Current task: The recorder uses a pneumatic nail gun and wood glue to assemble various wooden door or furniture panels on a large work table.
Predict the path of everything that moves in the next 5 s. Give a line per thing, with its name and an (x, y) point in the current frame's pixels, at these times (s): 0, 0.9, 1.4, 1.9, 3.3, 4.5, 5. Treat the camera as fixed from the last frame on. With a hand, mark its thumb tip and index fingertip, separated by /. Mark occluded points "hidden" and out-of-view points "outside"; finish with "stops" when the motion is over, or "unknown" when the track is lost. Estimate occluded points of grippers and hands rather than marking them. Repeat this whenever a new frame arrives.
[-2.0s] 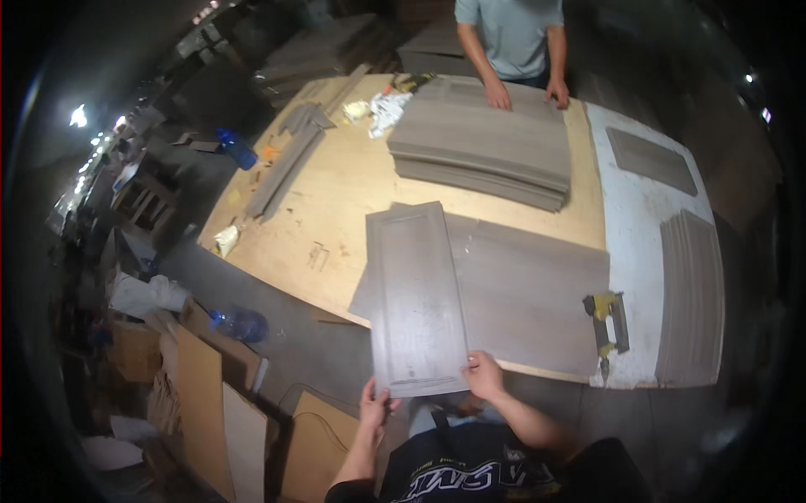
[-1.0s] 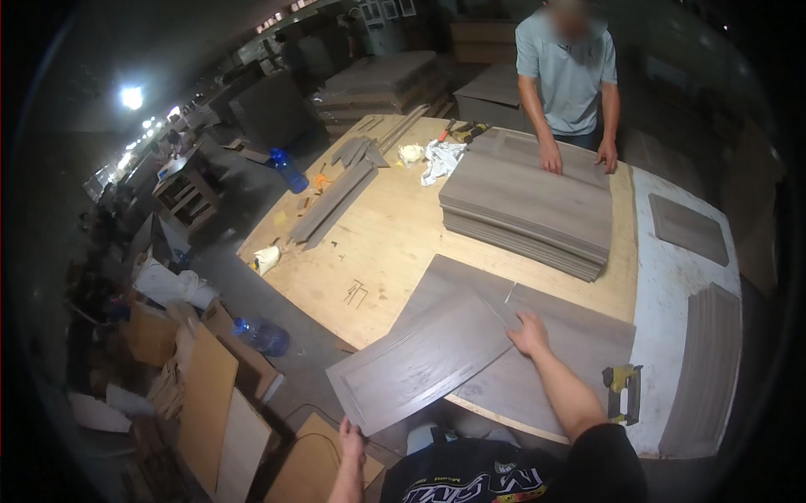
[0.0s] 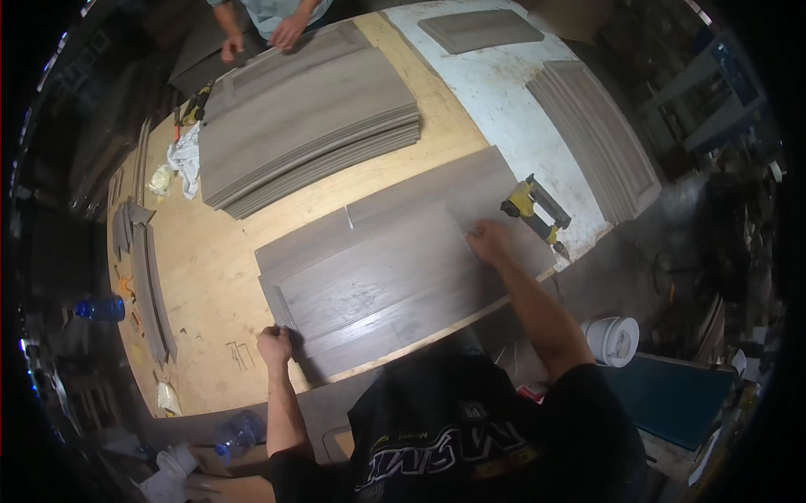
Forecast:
gray wooden cabinet door panel: (380, 287) (376, 284) (380, 279) (394, 274) (399, 264) (382, 282) (381, 280)
left hand: (284, 328)/(277, 331) (306, 361)/(293, 344) (310, 355)/(297, 341) (362, 237)/(354, 222) (335, 250)/(323, 242) (307, 357)/(299, 350) (315, 361)/(304, 354)
right hand: (466, 237)/(475, 227) (497, 274)/(487, 254) (501, 272)/(493, 249) (450, 301)/(451, 295) (470, 246)/(476, 230) (497, 271)/(498, 249) (501, 269)/(494, 245)

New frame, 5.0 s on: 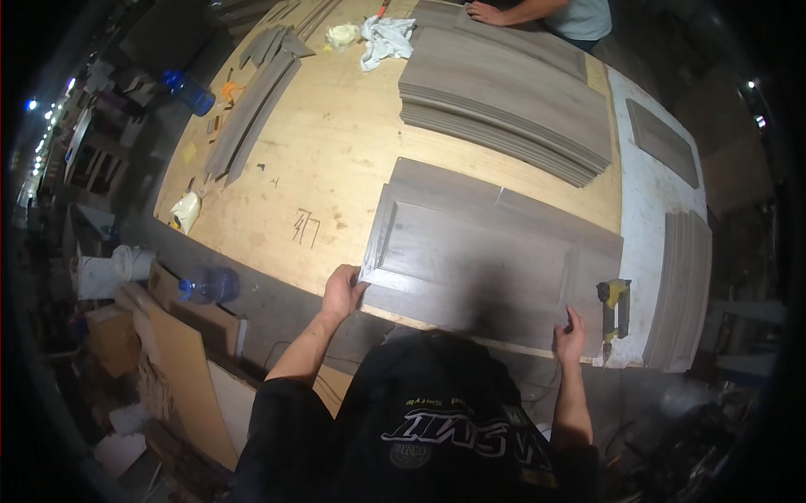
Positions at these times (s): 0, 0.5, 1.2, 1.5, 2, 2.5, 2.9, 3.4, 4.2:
gray wooden cabinet door panel: (476, 264) (475, 262) (508, 227) (507, 201) (477, 267) (481, 279) (488, 276) (486, 268) (498, 282)
left hand: (365, 285)/(360, 272) (358, 281)/(355, 268) (358, 178)/(356, 175) (378, 139)/(374, 141) (389, 220)/(378, 206) (360, 289)/(369, 260) (360, 284)/(367, 255) (364, 218)/(356, 220) (528, 237)/(526, 233)
right hand: (557, 329)/(568, 307) (554, 333)/(562, 313) (609, 267)/(621, 255) (611, 217)/(614, 218) (567, 271)/(575, 265) (547, 343)/(556, 320) (552, 335)/(560, 316) (565, 281)/(567, 278) (512, 334)/(520, 338)

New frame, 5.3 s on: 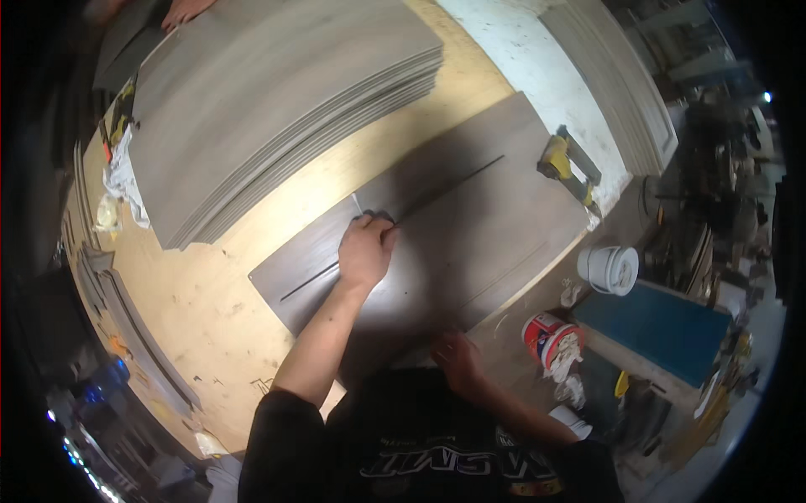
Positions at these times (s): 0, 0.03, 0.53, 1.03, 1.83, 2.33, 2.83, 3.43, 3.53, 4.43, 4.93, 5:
gray wooden cabinet door panel: (422, 270) (423, 272) (414, 277) (420, 281) (416, 266) (421, 271) (413, 267) (436, 254) (439, 251) (458, 245) (446, 240) (445, 242)
left hand: (392, 232)/(388, 229) (393, 233)/(389, 230) (290, 312)/(287, 307) (294, 321)/(293, 324) (360, 374)/(332, 355) (349, 367)/(326, 350) (351, 365)/(324, 350) (408, 284)/(396, 263) (430, 246)/(422, 223) (457, 183)/(447, 179) (480, 176)/(473, 175) (481, 175)/(474, 174)
right hand: (442, 339)/(443, 328) (446, 339)/(447, 328) (523, 184)/(527, 169) (523, 175)/(524, 170) (537, 250)/(531, 223) (526, 244)/(522, 219) (524, 244)/(520, 221) (535, 244)/(534, 225) (534, 248)/(535, 230) (541, 241)/(538, 224) (557, 188)/(549, 145) (568, 184)/(559, 139)

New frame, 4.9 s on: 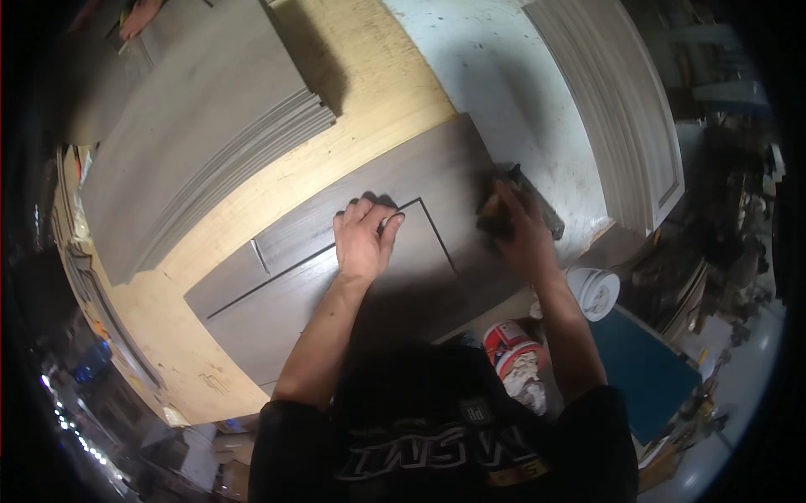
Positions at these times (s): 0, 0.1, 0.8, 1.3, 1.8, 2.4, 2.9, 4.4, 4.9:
gray wooden cabinet door panel: (346, 292) (344, 294) (336, 300) (335, 299) (335, 298) (330, 299) (342, 297) stops
yellow and black pneumatic nail gun: (519, 207) (512, 215) (463, 240) (459, 238) (458, 235) (448, 228) (514, 300) (500, 306) (492, 321)
left hand: (400, 220)/(393, 217) (400, 220)/(394, 217) (404, 220)/(397, 215) (404, 221)/(398, 215) (403, 221)/(397, 215) (398, 224)/(389, 217) (422, 263)/(418, 235) (444, 305)/(438, 278) (445, 305)/(440, 276)
right hand: (503, 238)/(502, 186) (512, 242)/(511, 185) (456, 263)/(446, 212) (457, 261)/(441, 209) (455, 261)/(439, 208) (442, 251)/(425, 200) (505, 322)/(511, 268) (486, 320)/(484, 281) (480, 335)/(478, 296)

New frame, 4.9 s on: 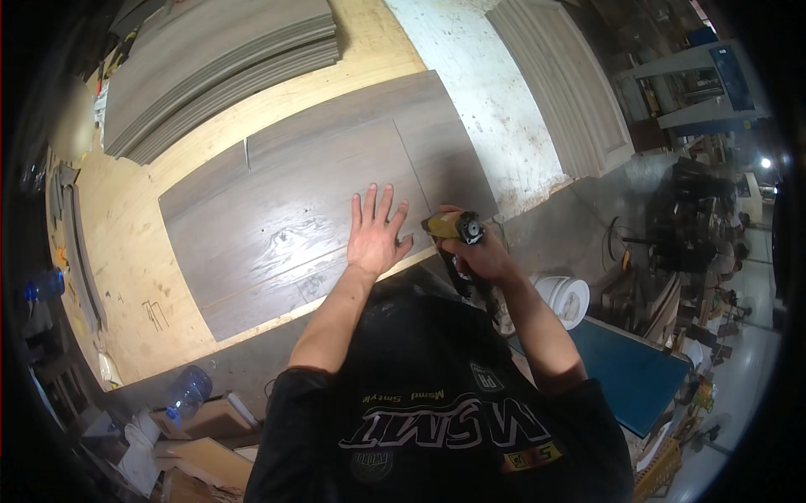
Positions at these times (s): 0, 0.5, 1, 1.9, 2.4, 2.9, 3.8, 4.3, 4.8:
gray wooden cabinet door panel: (309, 220) (309, 221) (322, 201) (277, 238) (240, 256) (232, 261) (233, 263) (234, 259) (264, 229)
yellow and black pneumatic nail gun: (457, 241) (478, 247) (470, 288) (334, 307) (231, 314) (226, 315) (213, 306) (213, 303) (283, 308)
left hand: (409, 238)/(406, 203) (408, 238)/(407, 206) (372, 247)/(382, 231) (228, 310)/(216, 299) (223, 312)/(215, 300) (223, 313)/(212, 301) (230, 310)/(220, 307) (231, 310)/(221, 306) (203, 244)/(201, 246)
right hand: (445, 246)/(442, 213) (464, 254)/(465, 219) (460, 305)/(470, 265) (342, 333)/(313, 287) (232, 329)/(216, 299) (229, 332)/(216, 301) (212, 319)/(199, 291) (212, 320)/(200, 284) (277, 323)/(266, 276)

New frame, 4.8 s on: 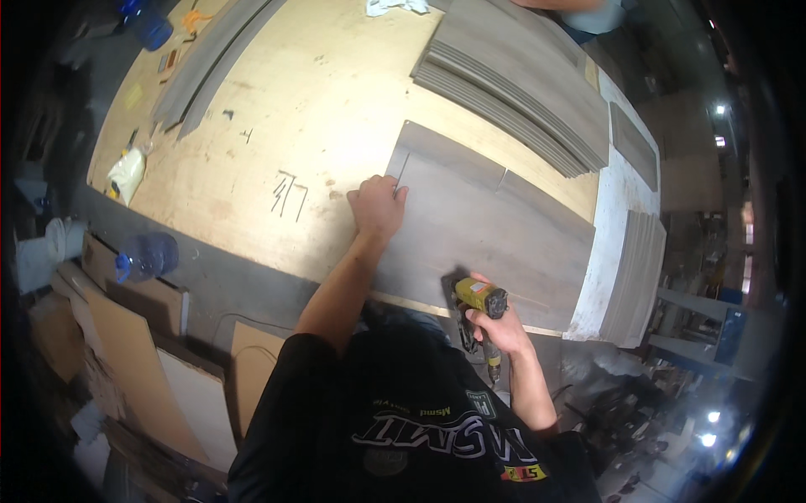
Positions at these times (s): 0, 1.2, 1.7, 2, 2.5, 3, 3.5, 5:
yellow and black pneumatic nail gun: (479, 308) (444, 185) (454, 183) (452, 182) (468, 192) (510, 297) (579, 283) (538, 231)
left hand: (405, 193)/(396, 190) (413, 184)/(404, 184) (411, 186)/(403, 186) (410, 185)/(401, 186) (406, 184)/(400, 176) (411, 172)/(407, 164) (502, 214)/(497, 210) (484, 209)/(487, 202)
right hand: (468, 315)/(472, 275) (433, 183)/(436, 160) (443, 177)/(448, 159) (443, 177)/(446, 163) (459, 185)/(465, 164) (503, 299)/(511, 275) (573, 283)/(578, 267) (530, 233)/(529, 211)

